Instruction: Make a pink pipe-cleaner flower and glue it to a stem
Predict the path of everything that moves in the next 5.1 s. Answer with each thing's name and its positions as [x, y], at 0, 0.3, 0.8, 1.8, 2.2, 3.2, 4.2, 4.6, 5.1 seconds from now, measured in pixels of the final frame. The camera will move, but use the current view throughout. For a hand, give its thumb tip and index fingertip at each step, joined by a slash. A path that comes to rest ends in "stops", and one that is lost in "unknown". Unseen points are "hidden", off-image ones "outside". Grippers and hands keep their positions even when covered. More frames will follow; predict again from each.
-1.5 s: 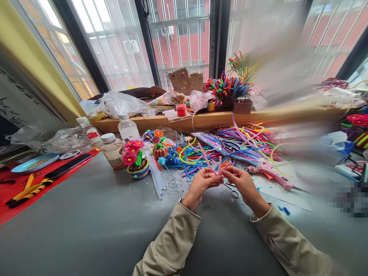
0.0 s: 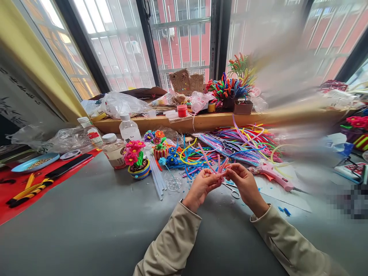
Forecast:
right hand: [228, 171]/[228, 169] [228, 171]/[225, 167] [227, 175]/[220, 167] [225, 174]/[222, 173] [229, 175]/[222, 169] [224, 176]/[222, 175] [226, 173]/[222, 175] [225, 174]/[224, 177] [228, 170]/[225, 171]

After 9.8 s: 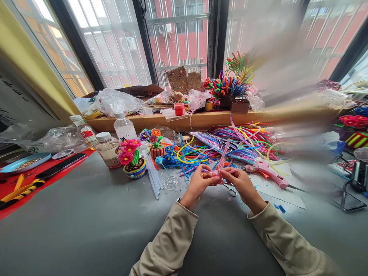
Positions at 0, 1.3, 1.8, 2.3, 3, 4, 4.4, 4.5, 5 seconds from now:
left hand: [221, 177]/[211, 171] [212, 170]/[204, 169] [218, 174]/[210, 171] stops
right hand: [221, 171]/[220, 176] [235, 161]/[232, 162] [229, 166]/[226, 166] [225, 169]/[225, 170] [225, 172]/[223, 169] [224, 174]/[218, 172] [222, 172]/[221, 174] stops

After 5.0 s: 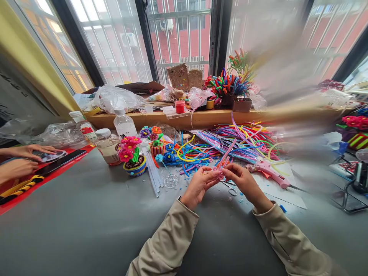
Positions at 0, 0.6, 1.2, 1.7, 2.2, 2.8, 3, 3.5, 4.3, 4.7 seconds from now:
left hand: [219, 172]/[212, 170] [219, 172]/[211, 172] [221, 175]/[210, 174] [224, 178]/[212, 173] [224, 179]/[209, 173] [219, 173]/[209, 172] [218, 172]/[209, 172] [215, 171]/[209, 171] [216, 172]/[210, 170] [217, 174]/[211, 172]

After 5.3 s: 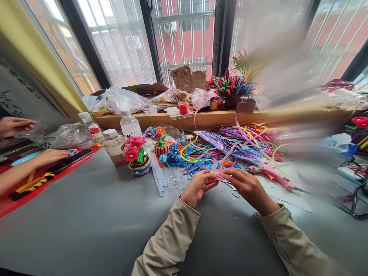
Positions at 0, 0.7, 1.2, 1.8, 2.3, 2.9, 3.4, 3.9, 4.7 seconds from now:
right hand: [229, 180]/[220, 177] [226, 179]/[222, 176] [227, 179]/[220, 177] [227, 179]/[222, 177] [225, 176]/[221, 175] [222, 173]/[220, 178] [226, 178]/[220, 175] [226, 178]/[220, 176] [225, 174]/[221, 177]

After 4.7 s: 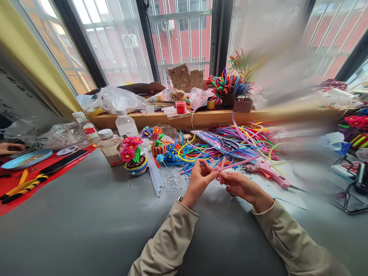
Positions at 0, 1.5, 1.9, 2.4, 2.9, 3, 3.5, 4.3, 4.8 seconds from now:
left hand: [220, 171]/[207, 167] [222, 174]/[213, 167] [227, 183]/[216, 172] [221, 174]/[212, 169] [218, 172]/[210, 169] [217, 172]/[209, 169] [216, 170]/[209, 170] [220, 174]/[213, 170] [219, 173]/[216, 170]
right hand: [223, 173]/[218, 176] [222, 169]/[219, 168] [222, 170]/[220, 172] [226, 167]/[225, 167] [225, 169]/[224, 166] [226, 170]/[223, 168] [225, 176]/[218, 174] [225, 173]/[223, 175] [229, 171]/[224, 169]

